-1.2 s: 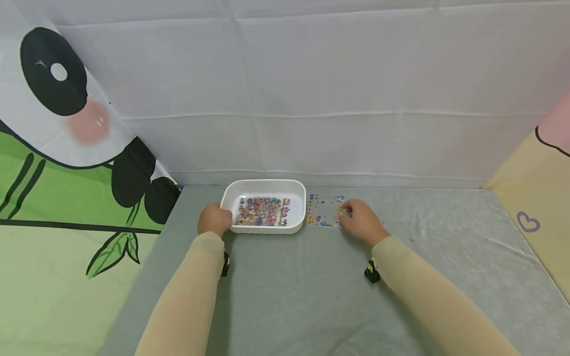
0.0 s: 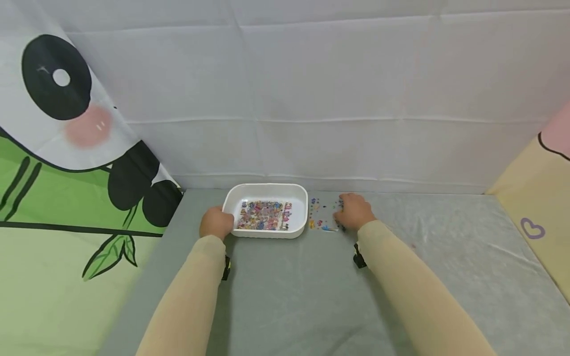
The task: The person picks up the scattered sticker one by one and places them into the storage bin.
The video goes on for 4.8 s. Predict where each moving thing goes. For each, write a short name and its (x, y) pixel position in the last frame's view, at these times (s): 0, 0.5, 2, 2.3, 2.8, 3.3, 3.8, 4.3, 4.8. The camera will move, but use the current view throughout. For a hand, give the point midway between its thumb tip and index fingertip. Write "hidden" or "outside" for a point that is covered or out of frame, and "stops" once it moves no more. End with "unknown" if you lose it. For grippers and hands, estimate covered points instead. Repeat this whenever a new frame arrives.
clear sticker sheet with yellow and blue stickers: (327, 215) (327, 215) (325, 219) (326, 219) (326, 220) (328, 217) (335, 211) (334, 199) (318, 200)
right hand: (329, 204) (330, 208) (333, 213) (333, 210) (332, 210) (334, 211) (348, 206) (343, 199) (329, 200)

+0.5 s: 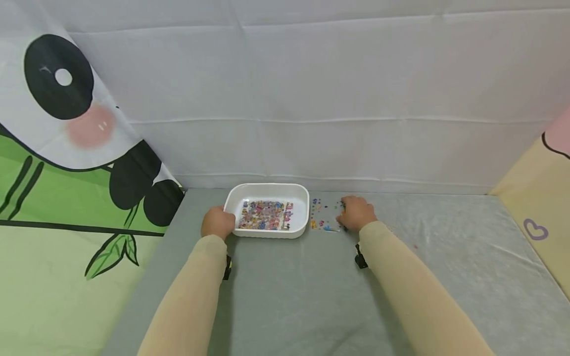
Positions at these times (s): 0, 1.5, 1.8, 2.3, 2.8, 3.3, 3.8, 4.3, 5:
clear sticker sheet with yellow and blue stickers: (329, 215) (327, 219) (328, 219) (328, 220) (330, 217) (337, 211) (336, 199) (319, 200) (294, 201)
right hand: (331, 208) (335, 213) (334, 211) (334, 210) (336, 211) (349, 206) (344, 200) (330, 200) (303, 203)

